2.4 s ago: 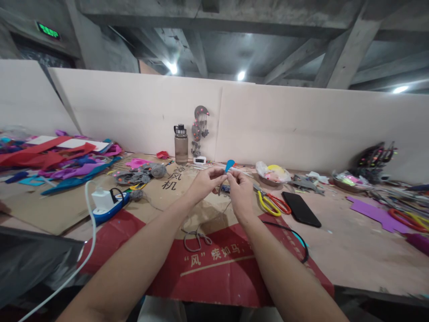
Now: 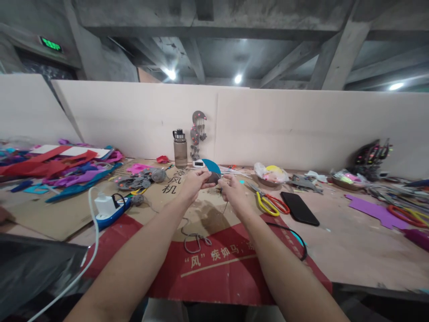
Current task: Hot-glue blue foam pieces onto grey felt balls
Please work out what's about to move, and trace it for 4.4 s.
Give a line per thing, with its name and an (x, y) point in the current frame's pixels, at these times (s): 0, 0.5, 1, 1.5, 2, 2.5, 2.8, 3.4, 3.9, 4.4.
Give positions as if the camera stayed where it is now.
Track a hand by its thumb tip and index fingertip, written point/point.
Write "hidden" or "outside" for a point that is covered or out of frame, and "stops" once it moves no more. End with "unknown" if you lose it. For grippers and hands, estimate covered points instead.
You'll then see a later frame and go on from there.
blue foam piece wrapped with grey yarn: (212, 171) (196, 165) (187, 163) (192, 163) (194, 164) (201, 165) (206, 167) stops
blue hot glue gun: (223, 191) (223, 191) (223, 191) (223, 191) (232, 193) (242, 171) (234, 173) stops
left hand: (213, 173)/(211, 176) (197, 166)/(197, 167) (186, 163)/(186, 162) (190, 165)/(190, 164) (192, 166)/(194, 166) (202, 169)/(201, 173) (209, 171)/(206, 173) (211, 173)/(210, 174) (211, 172)/(211, 172) (209, 171)/(209, 170)
right hand: (220, 179)/(222, 176) (215, 189)/(217, 192) (235, 180)/(233, 187) (214, 188)/(213, 193) (235, 201)/(236, 197) (236, 186)/(238, 182) (230, 187)/(231, 185) (229, 186)/(229, 183) (228, 187)/(227, 182) (230, 187)/(231, 181)

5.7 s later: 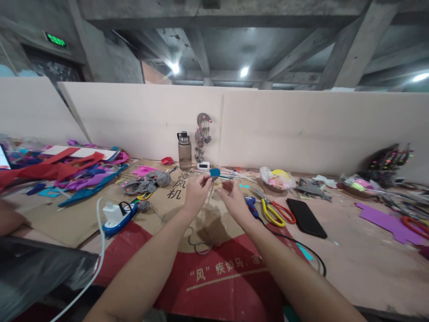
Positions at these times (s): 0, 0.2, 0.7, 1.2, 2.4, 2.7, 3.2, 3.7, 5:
left hand: (212, 180)/(214, 178) (211, 180)/(214, 178) (215, 180)/(213, 180) (217, 181)/(216, 180) (214, 179)/(211, 181) (212, 180)/(211, 181) (213, 181)/(213, 182) (211, 181)/(213, 181) (218, 186)/(215, 183)
right hand: (220, 189)/(225, 184) (210, 185)/(217, 181) (224, 180)/(224, 183) (227, 180)/(227, 185) (225, 180)/(224, 183) (223, 179)/(225, 184) stops

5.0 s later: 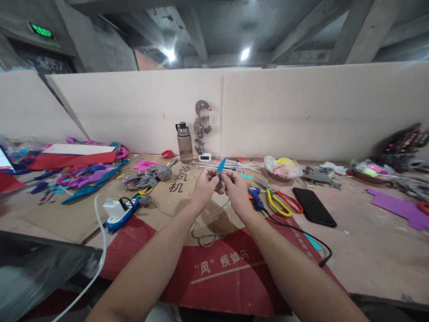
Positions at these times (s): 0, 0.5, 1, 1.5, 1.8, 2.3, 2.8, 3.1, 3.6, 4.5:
blue foam piece wrapped with grey yarn: (221, 171) (223, 171) (221, 169) (224, 169) (225, 169) (213, 168) (207, 166) (211, 170) (208, 175) (204, 175)
left hand: (221, 178)/(217, 175) (222, 175)/(218, 174) (217, 174)/(214, 171) (219, 173)/(218, 172) (220, 173)/(220, 172) (208, 169)/(206, 171) (202, 167)/(200, 169) (206, 171)/(204, 173) (203, 174)/(202, 176) (199, 175)/(199, 175)

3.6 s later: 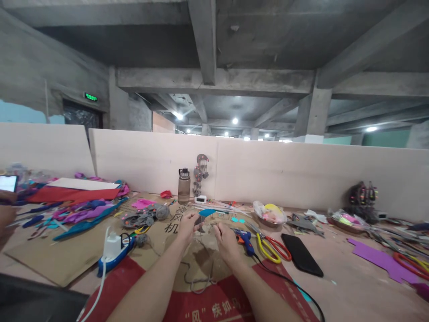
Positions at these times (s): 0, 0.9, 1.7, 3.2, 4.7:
blue foam piece wrapped with grey yarn: (204, 216) (201, 215) (198, 212) (189, 208) (202, 210)
blue hot glue gun: (243, 238) (243, 238) (243, 238) hidden (219, 217)
left hand: (200, 214)/(198, 216) (196, 215)/(196, 215) (193, 213)/(192, 213) (185, 210)/(185, 210) (201, 210)/(199, 211)
right hand: (215, 226)/(217, 236) (213, 229)/(212, 237) (207, 235)/(207, 239) unknown

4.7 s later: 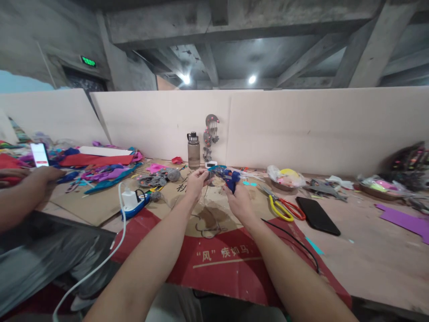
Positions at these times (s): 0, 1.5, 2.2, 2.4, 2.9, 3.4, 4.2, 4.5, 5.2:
blue foam piece wrapped with grey yarn: (211, 171) (215, 172) (215, 172) (215, 172) (214, 171) (213, 169) (212, 169) (213, 168) (222, 173)
blue hot glue gun: (229, 177) (230, 178) (230, 178) (230, 179) (231, 178) (232, 177) (232, 176) (234, 179) (227, 195)
left hand: (210, 171)/(209, 172) (212, 171)/(211, 173) (212, 171)/(211, 173) (212, 171)/(211, 173) (211, 171)/(210, 172) (208, 169)/(208, 170) (207, 169)/(206, 170) (208, 169)/(207, 170) (219, 176)/(218, 174)

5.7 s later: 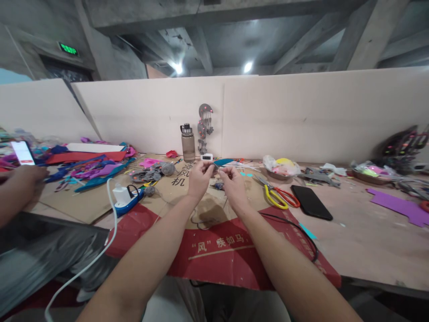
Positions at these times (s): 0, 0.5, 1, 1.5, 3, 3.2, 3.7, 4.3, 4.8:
left hand: (215, 165)/(215, 164) (216, 165)/(216, 167) (215, 165)/(214, 167) (214, 164)/(214, 166) (215, 165)/(215, 165) (214, 164)/(217, 165) (216, 166)/(216, 166) (218, 166)/(214, 170) (225, 178)/(226, 172)
right hand: (221, 172)/(222, 173) (225, 171)/(225, 175) (226, 170)/(224, 177) (229, 168)/(227, 172) (228, 170)/(226, 174) (230, 169)/(228, 174) (229, 169)/(228, 174) (226, 171)/(225, 174) (224, 171)/(222, 174)

